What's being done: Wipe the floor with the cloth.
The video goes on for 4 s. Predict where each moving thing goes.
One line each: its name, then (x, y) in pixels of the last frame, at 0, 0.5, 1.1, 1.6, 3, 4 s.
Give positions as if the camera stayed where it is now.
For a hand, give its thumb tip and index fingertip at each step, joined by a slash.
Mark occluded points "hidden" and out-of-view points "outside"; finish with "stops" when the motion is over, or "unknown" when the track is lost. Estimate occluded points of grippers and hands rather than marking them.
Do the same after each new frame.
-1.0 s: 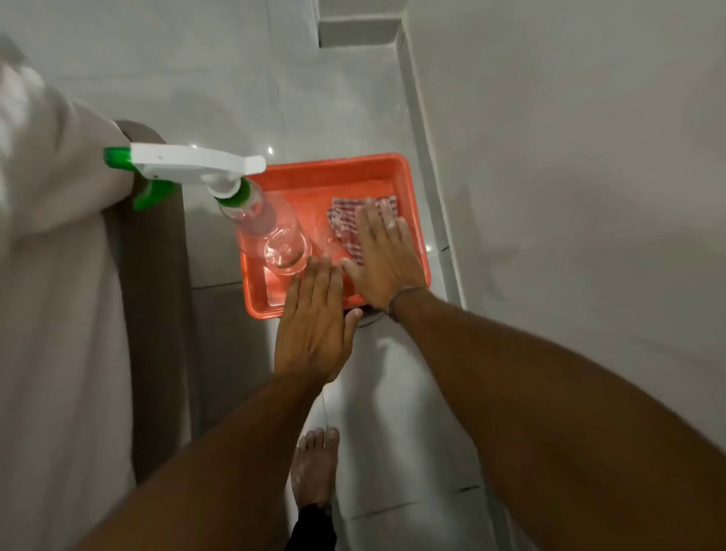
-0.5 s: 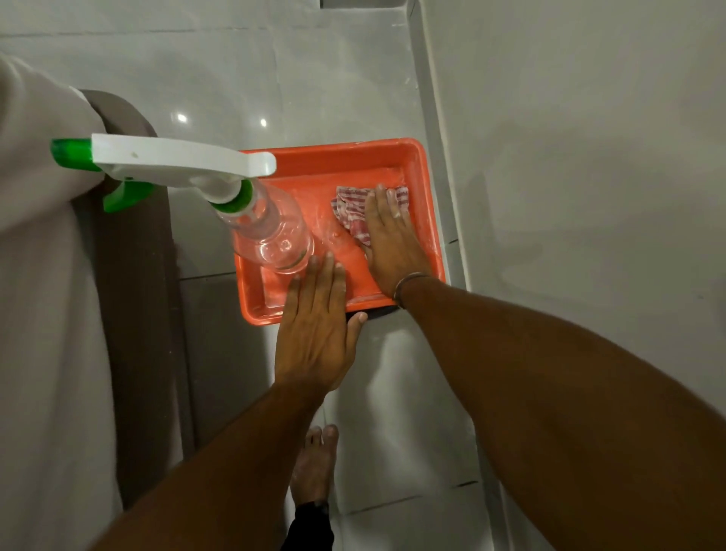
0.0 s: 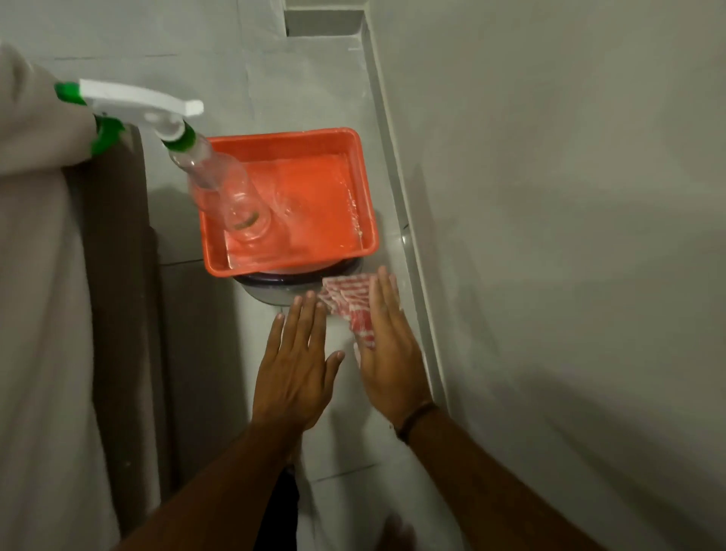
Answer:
red and white checked cloth: (352, 303) (384, 395) (392, 336) (403, 351) (396, 318) (400, 340)
left hand: (338, 346)/(316, 303) (366, 417)/(345, 380) (351, 392)/(340, 363) stops
right hand: (359, 325)/(381, 276) (389, 406)/(395, 376) (382, 350)/(396, 326) (395, 366)/(409, 344) (387, 332)/(402, 309) (393, 354)/(407, 332)

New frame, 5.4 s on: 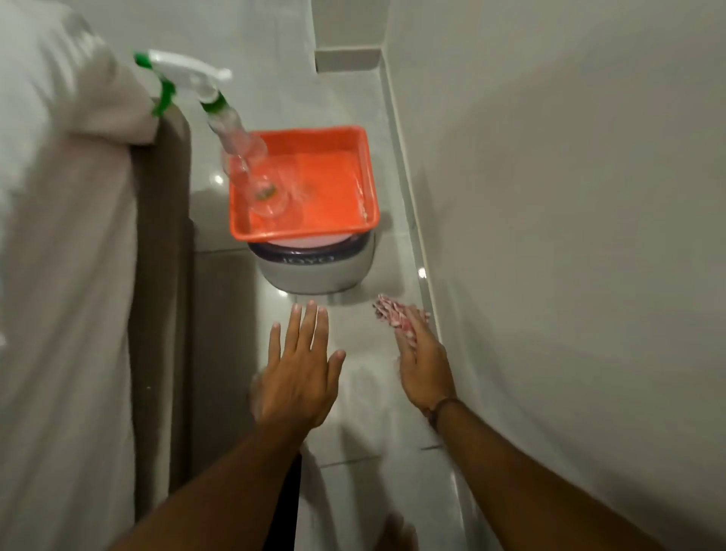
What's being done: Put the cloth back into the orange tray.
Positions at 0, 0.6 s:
red and white checked cloth: (398, 317) (326, 171)
left hand: (337, 348)/(319, 308) (313, 234)/(300, 211)
right hand: (397, 335)/(406, 310) (323, 182)/(332, 158)

